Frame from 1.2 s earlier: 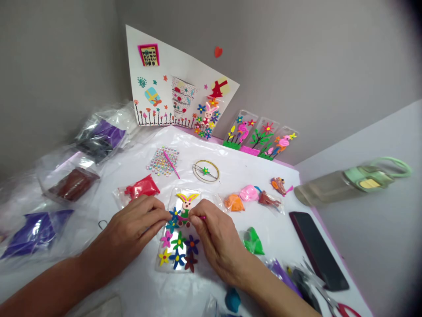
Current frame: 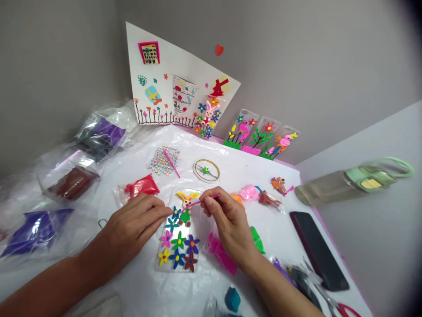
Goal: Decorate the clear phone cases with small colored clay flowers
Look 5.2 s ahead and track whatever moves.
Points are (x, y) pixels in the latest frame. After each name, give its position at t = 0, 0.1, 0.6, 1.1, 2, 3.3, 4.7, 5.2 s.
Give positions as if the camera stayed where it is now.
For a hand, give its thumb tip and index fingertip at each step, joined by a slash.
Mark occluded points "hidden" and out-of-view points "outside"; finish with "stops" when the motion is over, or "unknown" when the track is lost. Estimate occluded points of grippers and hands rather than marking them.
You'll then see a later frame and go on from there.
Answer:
thin pink clay sculpting tool: (203, 200) (203, 200) (200, 200) (194, 206) (193, 206) (191, 214) (188, 212) (184, 213)
left hand: (165, 218)/(173, 214) (164, 218)/(172, 215) (165, 219)/(173, 215) (165, 218)/(173, 215) (165, 219)/(173, 215) (165, 218)/(172, 216) (160, 211)/(164, 204) (159, 211)/(165, 205)
right hand: (206, 196)/(201, 205) (206, 196)/(200, 207) (202, 197)/(197, 206) (200, 201)/(194, 210) (199, 203)/(191, 210) (192, 217)/(181, 216) (196, 213)/(186, 215) (195, 219)/(181, 219)

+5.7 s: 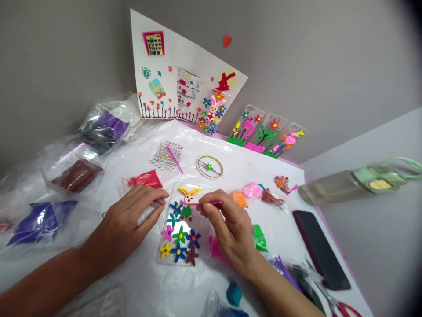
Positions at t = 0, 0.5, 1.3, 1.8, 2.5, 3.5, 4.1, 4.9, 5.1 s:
thin pink clay sculpting tool: (201, 203) (196, 219) (196, 207) (195, 206) (193, 207) hidden hidden hidden hidden
right hand: (206, 203)/(200, 208) (197, 225)/(188, 226) (201, 206)/(191, 214) (200, 204)/(192, 212) (199, 206)/(189, 212) (191, 220)/(190, 218) (188, 220)/(188, 220) (189, 219)/(191, 222) (186, 221)/(187, 220)

